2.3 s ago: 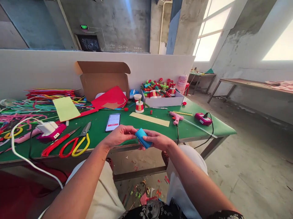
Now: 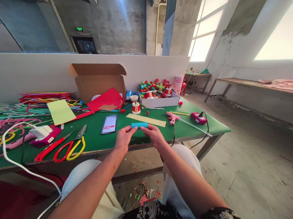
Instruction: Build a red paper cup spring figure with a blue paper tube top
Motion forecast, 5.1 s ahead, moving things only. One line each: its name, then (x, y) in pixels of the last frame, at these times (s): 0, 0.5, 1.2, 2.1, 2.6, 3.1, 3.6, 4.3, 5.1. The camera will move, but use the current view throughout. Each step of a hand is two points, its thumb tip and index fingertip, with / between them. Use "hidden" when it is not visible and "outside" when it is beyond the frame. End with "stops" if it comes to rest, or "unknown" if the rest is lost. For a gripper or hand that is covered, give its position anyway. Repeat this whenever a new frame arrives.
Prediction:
blue paper tube: (140, 125) (141, 125) (138, 125) (138, 121) (147, 125) (144, 128) (135, 126) (141, 124) (138, 125)
left hand: (139, 126)/(137, 127) (138, 126)/(135, 127) (138, 127)/(135, 126) (134, 126)/(132, 125) (132, 125)/(134, 122) (136, 132)/(136, 128) (134, 126)/(130, 127) (132, 125)/(130, 125) (139, 128)/(138, 127)
right hand: (140, 127)/(143, 130) (141, 127)/(144, 129) (143, 125)/(143, 127) (154, 116)/(145, 120) (145, 123)/(146, 121) (141, 126)/(142, 124) (150, 119)/(147, 121) (145, 126)/(148, 128) (141, 128)/(143, 130)

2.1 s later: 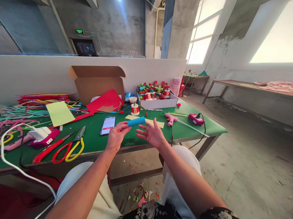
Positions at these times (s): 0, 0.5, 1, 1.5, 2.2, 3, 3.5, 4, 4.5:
blue paper tube: (136, 122) (147, 126) (144, 129) (135, 127) (139, 126) (136, 127) (138, 127) stops
left hand: (133, 127)/(130, 126) (131, 126)/(133, 123) (135, 133)/(134, 129) (132, 127)/(129, 128) (131, 126)/(129, 126) (138, 129)/(137, 128) (137, 130)/(135, 130) (137, 128)/(137, 128) (137, 129)/(134, 130)
right hand: (152, 118)/(143, 122) (143, 124)/(144, 122) (140, 127)/(141, 126) (148, 121)/(145, 122) (144, 127)/(146, 129) (140, 129)/(142, 131) (139, 130)/(142, 132) (141, 128)/(143, 131) (141, 129)/(144, 130)

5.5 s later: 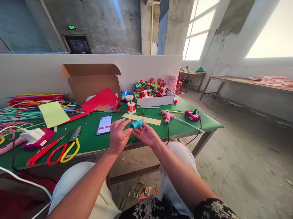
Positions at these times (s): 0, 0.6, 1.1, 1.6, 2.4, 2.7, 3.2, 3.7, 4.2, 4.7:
blue paper tube: (137, 125) (136, 126) (134, 127) (133, 130) (134, 127) (131, 125) stops
red paper cup with pipe-cleaner springs: (131, 108) (131, 108) (131, 108) (131, 108) (131, 108) (131, 108) (133, 107) (144, 121) (145, 128) (146, 127)
pink hot glue gun: (168, 116) (168, 116) (168, 116) (168, 116) (168, 116) (168, 116) (168, 116) (168, 116) (169, 116) (171, 110)
left hand: (132, 129)/(134, 130) (130, 126)/(129, 128) (132, 129)/(130, 128) (127, 133)/(134, 128) (126, 130)/(132, 127) (125, 113)/(124, 106) (134, 107)/(132, 104) (146, 122)/(144, 116) (147, 128)/(146, 122) (148, 129)/(147, 122)
right hand: (141, 119)/(139, 122) (138, 126)/(139, 117) (135, 127)/(137, 121) (135, 127)/(137, 125) (162, 117)/(164, 120) (151, 122)/(152, 127) (148, 119)/(148, 125) (177, 113)/(176, 118) (168, 117)/(172, 122) (169, 111)/(171, 114)

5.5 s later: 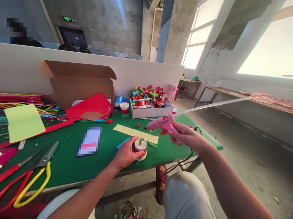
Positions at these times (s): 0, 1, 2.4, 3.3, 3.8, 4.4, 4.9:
pink hot glue gun: (163, 124) hidden (161, 129) (162, 130) (164, 126) (176, 117) (170, 126)

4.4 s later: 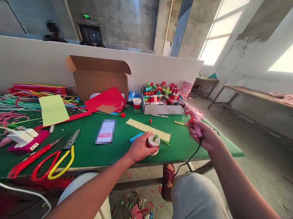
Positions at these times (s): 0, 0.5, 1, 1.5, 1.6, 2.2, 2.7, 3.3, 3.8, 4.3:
blue paper tube: (136, 137) (136, 137) (136, 137) (136, 137) (136, 137) (136, 137) (136, 137) (136, 137) (141, 139) (142, 127)
pink hot glue gun: (194, 117) (184, 126) (180, 130) stops
left hand: (157, 149)/(155, 138) (156, 149)/(155, 138) (157, 148)/(156, 138) (156, 146)/(150, 133) (156, 146)/(150, 134) (156, 147)/(152, 137) (132, 126)/(131, 126) (127, 142)/(133, 137) (129, 139)/(138, 135) (136, 131)/(134, 125)
right hand: (191, 121)/(189, 123) (182, 126)/(181, 135) (179, 130)/(185, 135) (149, 140)/(149, 131) (149, 140)/(149, 133) (152, 137)/(148, 135) (154, 138)/(150, 136) (153, 137)/(149, 136) (152, 138)/(149, 136) (151, 138)/(147, 135)

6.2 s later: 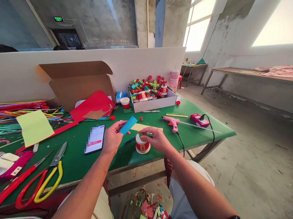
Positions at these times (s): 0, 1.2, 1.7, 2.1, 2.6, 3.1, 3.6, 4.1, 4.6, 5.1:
blue paper tube: (128, 125) (138, 130) (139, 131) (140, 132) (140, 132) (139, 130) stops
left hand: (128, 129)/(128, 122) (129, 131)/(139, 126) (131, 130)/(141, 128) (132, 130)/(141, 129) (133, 131)/(142, 131) (133, 131)/(139, 125) (122, 127)/(125, 121) (135, 139)/(131, 134) (141, 134)/(138, 130) (141, 132)/(140, 131)
right hand: (141, 136)/(137, 133) (139, 137)/(139, 135) (139, 139)/(141, 135) (140, 139)/(140, 135) (141, 138)/(142, 135) (143, 138)/(141, 129) (151, 124)/(145, 122) (149, 124)/(150, 128) (144, 130)/(148, 134) (144, 131)/(145, 133)

